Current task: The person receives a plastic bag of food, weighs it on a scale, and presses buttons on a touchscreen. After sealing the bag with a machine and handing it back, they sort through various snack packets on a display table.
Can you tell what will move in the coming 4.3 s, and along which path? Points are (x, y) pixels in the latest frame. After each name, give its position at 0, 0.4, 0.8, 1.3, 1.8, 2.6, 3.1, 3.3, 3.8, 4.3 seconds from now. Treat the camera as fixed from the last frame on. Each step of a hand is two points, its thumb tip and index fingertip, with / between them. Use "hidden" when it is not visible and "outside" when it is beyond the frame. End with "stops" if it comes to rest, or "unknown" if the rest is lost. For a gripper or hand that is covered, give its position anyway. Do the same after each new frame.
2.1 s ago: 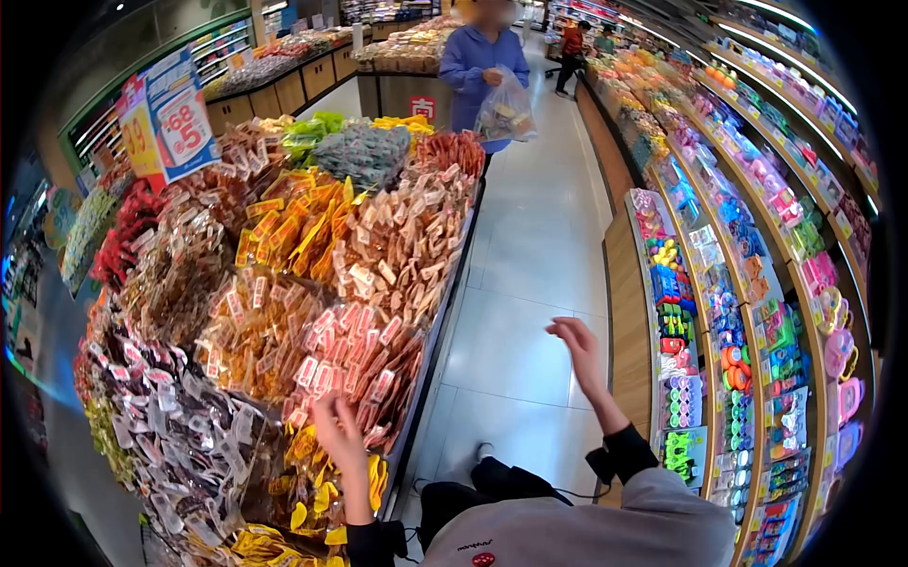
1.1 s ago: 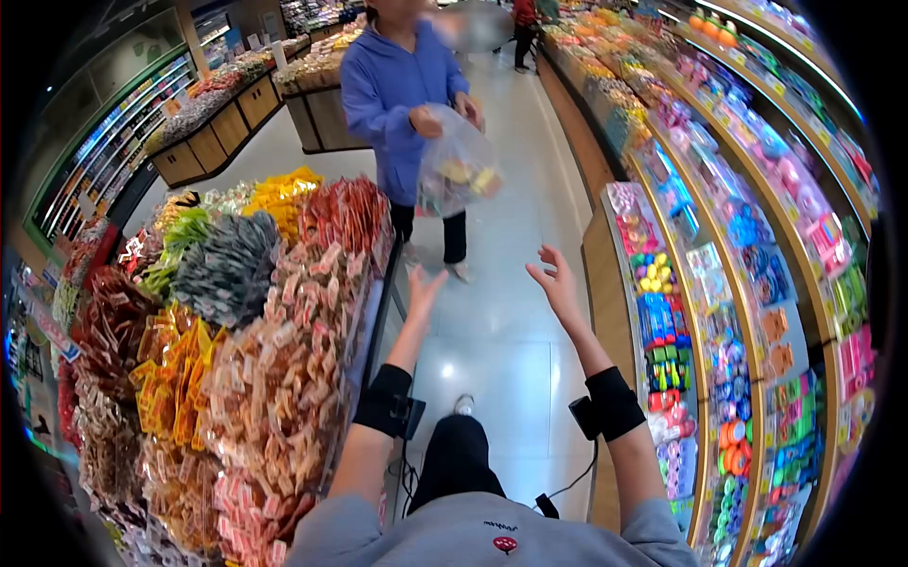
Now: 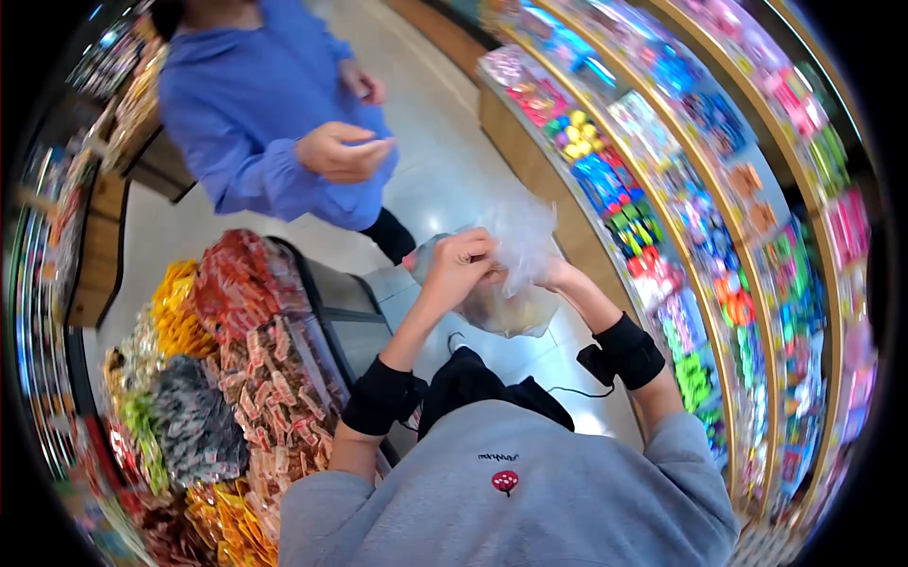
clear plastic bag of snacks: (502, 283) (707, 481) outside outside outside (811, 499) (841, 426) (854, 400) (860, 343) (863, 278)
left hand: (492, 262)/(498, 252) (675, 420)/(694, 412) (707, 516)/(714, 514) outside outside (800, 492)/(801, 488) (834, 417)/(834, 416) (846, 398)/(846, 397) (854, 341)/(853, 339) (861, 278)/(861, 274)
right hand: (492, 278)/(478, 264) (667, 435)/(666, 426) (690, 545)/(696, 540) outside outside (810, 489)/(811, 487) (845, 427)/(847, 422) (847, 401)/(850, 396) (851, 341)/(852, 338) (850, 276)/(850, 272)

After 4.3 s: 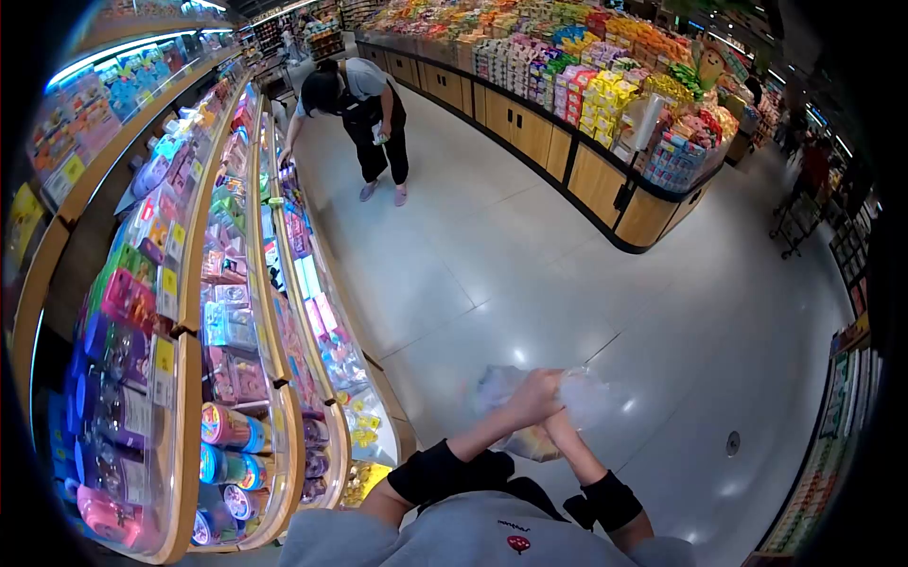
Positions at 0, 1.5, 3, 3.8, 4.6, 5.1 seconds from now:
clear plastic bag of snacks: (531, 414) (474, 73) (309, 59) (232, 81) (220, 103) (223, 103)
left hand: (565, 404)/(580, 380) (466, 46)/(461, 41) (313, 64)/(309, 66) (242, 82)/(235, 79) (230, 102)/(225, 106) (232, 97)/(231, 98)
right hand: (524, 396)/(529, 379) (467, 70)/(465, 72) (304, 56)/(305, 57) (223, 76)/(223, 78) (217, 104)/(215, 107) (228, 87)/(225, 88)

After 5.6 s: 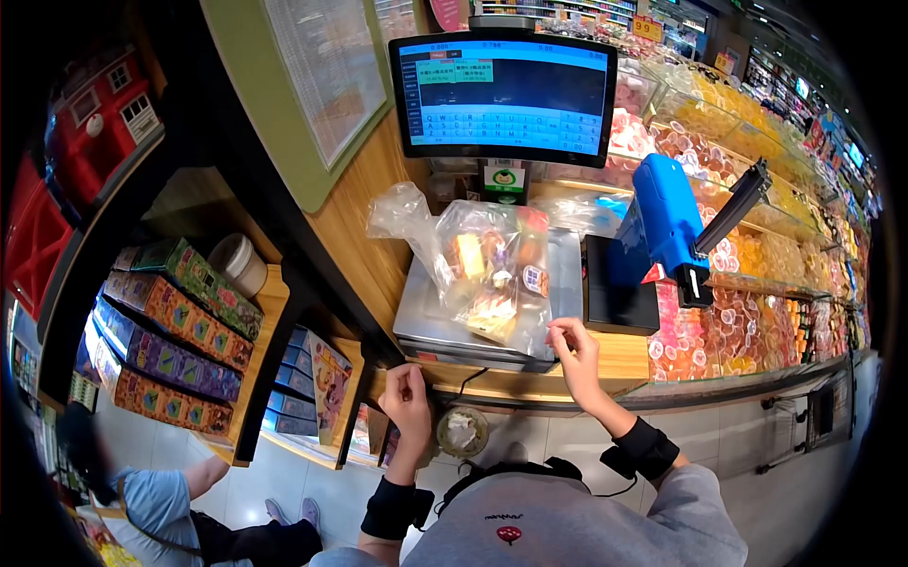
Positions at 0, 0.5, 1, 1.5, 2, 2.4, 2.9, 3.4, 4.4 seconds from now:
left hand: (413, 369)/(416, 371) (408, 365)/(411, 367) (417, 360)/(418, 362) (408, 360)/(412, 362) (422, 361)/(424, 364) (435, 352)/(436, 357) (428, 345)/(429, 349) (425, 323)/(426, 328) (394, 311)/(396, 316)
right hand: (553, 332)/(551, 329) (545, 329)/(542, 329) (549, 318)/(546, 318) (541, 311)/(539, 310) (564, 319)/(560, 320) (572, 307)/(566, 308) (554, 263)/(550, 264) (510, 157)/(513, 159) (443, 109)/(440, 95)

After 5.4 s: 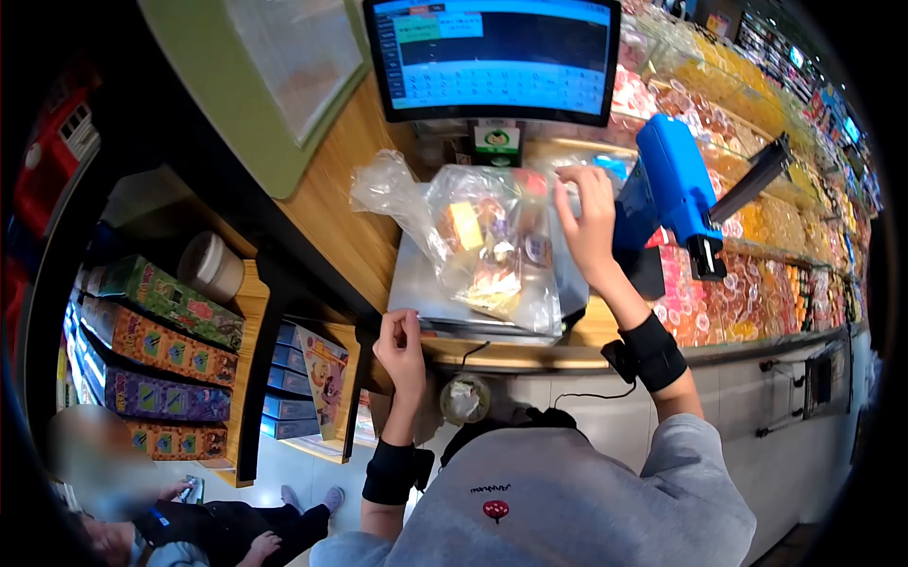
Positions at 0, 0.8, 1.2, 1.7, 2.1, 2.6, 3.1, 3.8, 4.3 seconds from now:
clear plastic bag of snacks: (487, 241) (487, 241) (487, 241) (487, 241) (487, 241) (480, 242) (547, 296) (579, 402) (588, 445)
small white price label: hidden hidden (581, 348) (539, 271) (540, 259) (533, 260) hidden hidden hidden
left hand: (411, 310)/(414, 314) (444, 343)/(446, 348) (443, 343)/(443, 345) (530, 317)/(538, 286) (528, 313)/(533, 284) (423, 200)/(422, 201) (654, 178)/(654, 169) (661, 403)/(641, 291) (622, 444)/(615, 396)
right hand: (562, 185)/(564, 180) (574, 331)/(577, 330) (593, 348)/(596, 347) (551, 267)/(552, 261) (545, 255)/(560, 231) (559, 227)/(562, 214) (551, 286)/(568, 199) (627, 378)/(626, 329) (617, 414)/(611, 411)

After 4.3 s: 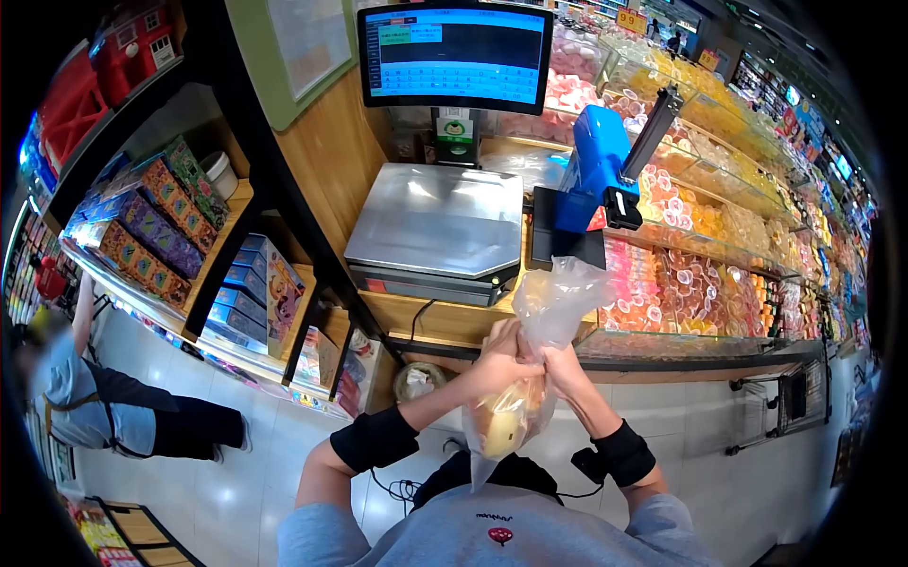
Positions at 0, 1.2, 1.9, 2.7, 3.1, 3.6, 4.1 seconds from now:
clear plastic bag of snacks: (516, 390) (611, 357) (680, 276) (626, 247) (638, 250) (651, 286) (568, 383)
left hand: (542, 372)/(533, 324) (641, 352)/(657, 325) (665, 218)/(660, 209) (627, 188)/(611, 191) (635, 191)/(623, 189) (697, 249)/(705, 227) (510, 391)/(517, 382)
right hand: (530, 331)/(524, 329) (602, 347)/(591, 334) (662, 241)/(664, 237) (603, 234)/(608, 225) (619, 229)/(624, 223) (675, 255)/(676, 256) (596, 354)/(607, 350)

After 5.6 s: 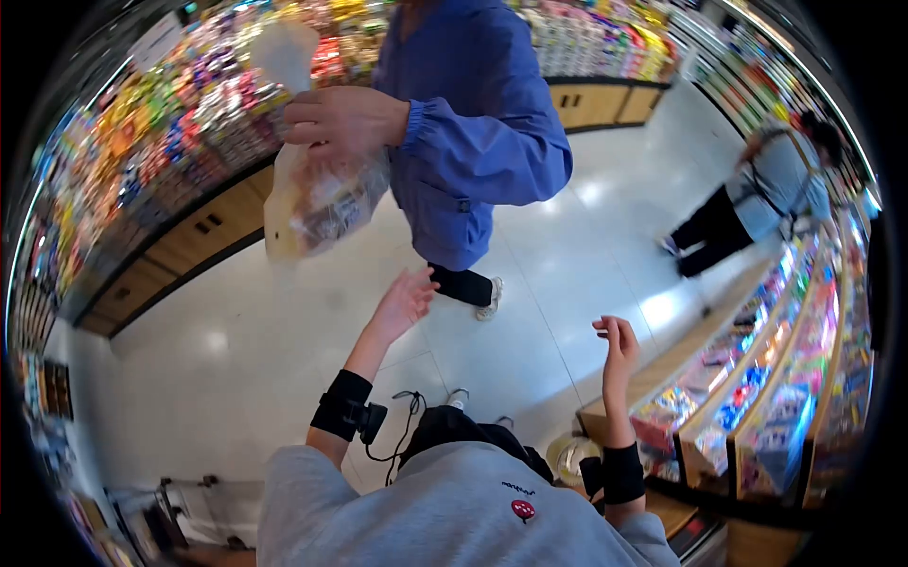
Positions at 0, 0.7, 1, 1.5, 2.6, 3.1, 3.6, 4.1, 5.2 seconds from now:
left hand: (406, 271)/(431, 270) (458, 335)/(466, 331) (469, 247)/(478, 250) (495, 160)/(503, 167) (619, 91)/(620, 96) (611, 62)/(612, 66) (663, 69)/(664, 73) (701, 87)/(702, 92) (763, 127)/(762, 130)
right hand: (613, 321)/(604, 320) (586, 283)/(577, 293) (586, 231)/(578, 241) (598, 170)/(591, 179) (662, 136)/(657, 138) (655, 102)/(652, 105) (681, 102)/(679, 105) (713, 108)/(711, 111) (770, 143)/(768, 144)

